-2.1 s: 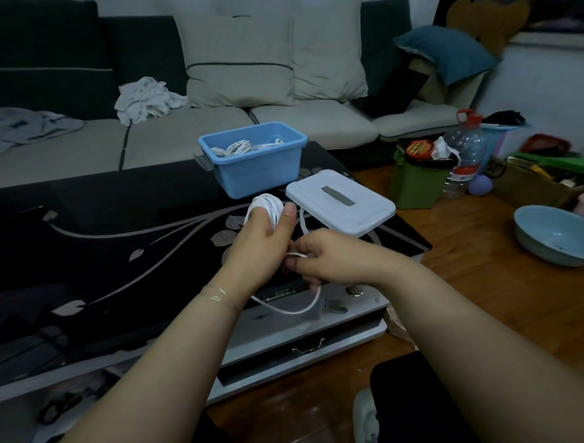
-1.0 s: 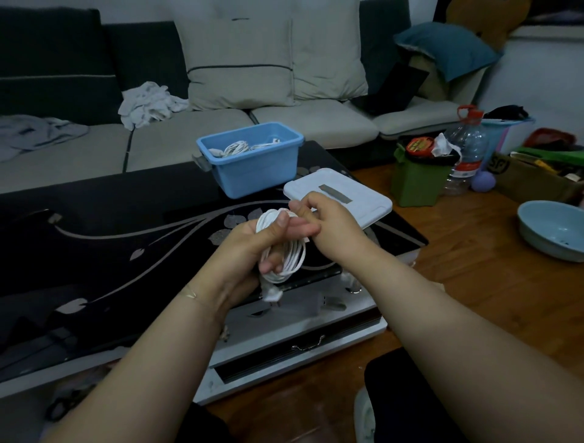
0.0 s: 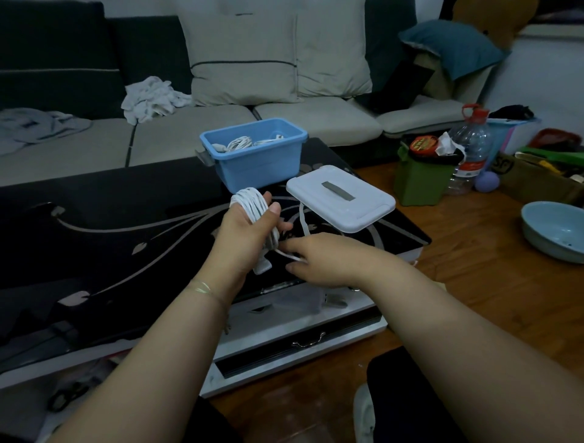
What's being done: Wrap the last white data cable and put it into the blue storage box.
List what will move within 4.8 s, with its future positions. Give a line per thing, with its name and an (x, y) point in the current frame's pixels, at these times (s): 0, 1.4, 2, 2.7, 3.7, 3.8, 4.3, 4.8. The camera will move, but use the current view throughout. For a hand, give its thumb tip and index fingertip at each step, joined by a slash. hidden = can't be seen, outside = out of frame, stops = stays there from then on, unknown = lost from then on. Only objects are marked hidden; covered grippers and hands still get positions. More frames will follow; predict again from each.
white data cable: (257, 217) (282, 256) (273, 228) (272, 223) (301, 215) (302, 223) (303, 225) (314, 229)
grey cable tie strap: (304, 220) hidden hidden (305, 230) (296, 177) (293, 183) (315, 218) (312, 239)
left hand: (274, 204)/(269, 190) (267, 204)/(288, 230) (263, 189)/(267, 202) (261, 195)/(262, 210) (296, 179)/(301, 192) (291, 189)/(298, 204) (293, 192)/(301, 204) (319, 192)/(322, 201)
right hand: (286, 263)/(270, 247) (263, 211)/(286, 228) (269, 188)/(261, 205) (297, 207)/(314, 218) (297, 182)/(298, 190) (297, 187)/(297, 194) (294, 190)/(295, 199) (308, 216)/(309, 208)

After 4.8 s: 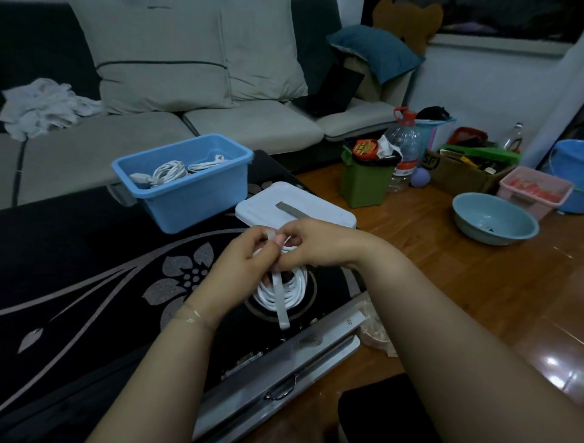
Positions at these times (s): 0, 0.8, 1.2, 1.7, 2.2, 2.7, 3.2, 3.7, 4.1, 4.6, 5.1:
white data cable: (281, 283) (289, 274) (307, 285) (288, 272) (274, 262) (278, 254) (286, 266) (286, 266) (283, 264) (278, 267) (278, 269)
grey cable tie strap: (279, 294) (284, 241) (280, 234) (274, 225) (265, 212) (278, 206) (280, 218) (276, 217) (272, 210) (264, 229) (271, 242)
left hand: (282, 236)/(286, 245) (293, 250)/(273, 256) (311, 268)/(298, 266) (285, 241)/(282, 255) (266, 225)/(252, 226) (276, 242)/(271, 226) (279, 248)/(287, 236) (281, 236)/(283, 225) (276, 232)/(276, 208) (274, 234)/(278, 226) (277, 240)/(280, 227)
right hand: (272, 268)/(270, 254) (286, 237)/(280, 251) (293, 267)/(280, 262) (276, 237)/(273, 212) (265, 224)/(266, 200) (274, 214)/(284, 191) (279, 227)/(281, 202) (278, 222)/(278, 210) (277, 212)/(272, 209) (271, 227)/(267, 230) (270, 230)/(269, 237)

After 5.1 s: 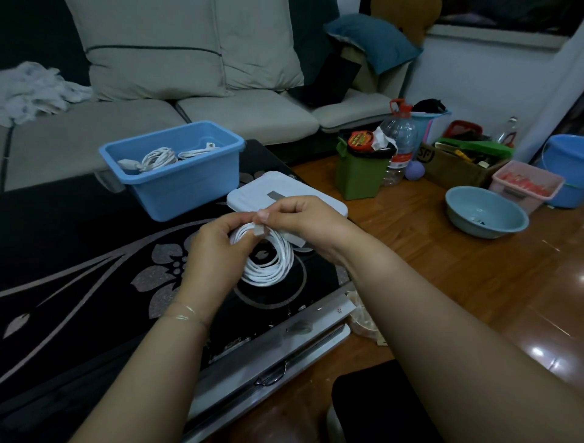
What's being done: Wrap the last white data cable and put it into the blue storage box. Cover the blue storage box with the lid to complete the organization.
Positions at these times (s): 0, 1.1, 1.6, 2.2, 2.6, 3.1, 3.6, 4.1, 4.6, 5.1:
white data cable: (266, 256) (269, 257) (267, 247) (218, 177) (195, 132) (203, 145) (203, 145) hidden hidden hidden
grey cable tie strap: (259, 228) (266, 235) (233, 200) (198, 165) hidden hidden hidden hidden hidden hidden
blue storage box: (175, 171) (175, 171) (175, 171) (175, 171) (175, 171) (178, 161) (201, 179) (207, 200) (207, 205) (210, 200)
white lid with grey handle: (285, 196) (285, 196) (285, 196) (291, 198) (294, 187) (297, 170) (256, 130) (203, 152) (202, 158) (205, 157)
left hand: (266, 227)/(268, 213) (275, 240)/(257, 230) (269, 215)/(252, 205) (212, 170)/(206, 183) (179, 112)/(176, 130) (216, 174)/(211, 144) (214, 187)/(218, 173) (135, 128)/(152, 152) (142, 164)/(135, 154) (148, 154)/(125, 131)
right hand: (258, 217)/(257, 223) (257, 223)/(266, 225) (255, 204)/(258, 203) (284, 228)/(289, 220) (294, 211)/(296, 206) (306, 191)/(308, 189) (299, 168)/(293, 159) (248, 171)/(241, 166) (246, 171)/(240, 168) (252, 159)/(274, 174)

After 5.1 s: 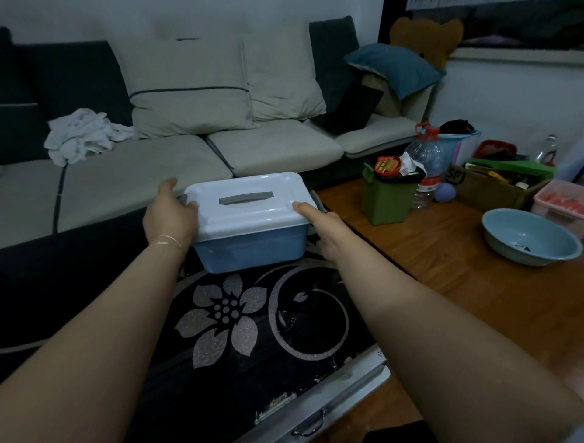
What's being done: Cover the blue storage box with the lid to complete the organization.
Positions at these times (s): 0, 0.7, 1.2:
blue storage box: (250, 243) (255, 238) (266, 235)
white lid with grey handle: (246, 203) (253, 200) (259, 197)
left hand: (192, 201)/(171, 179) (202, 194)/(186, 173) (212, 207)/(206, 202)
right hand: (291, 202)/(310, 213) (296, 204)/(322, 195) (312, 201)/(320, 186)

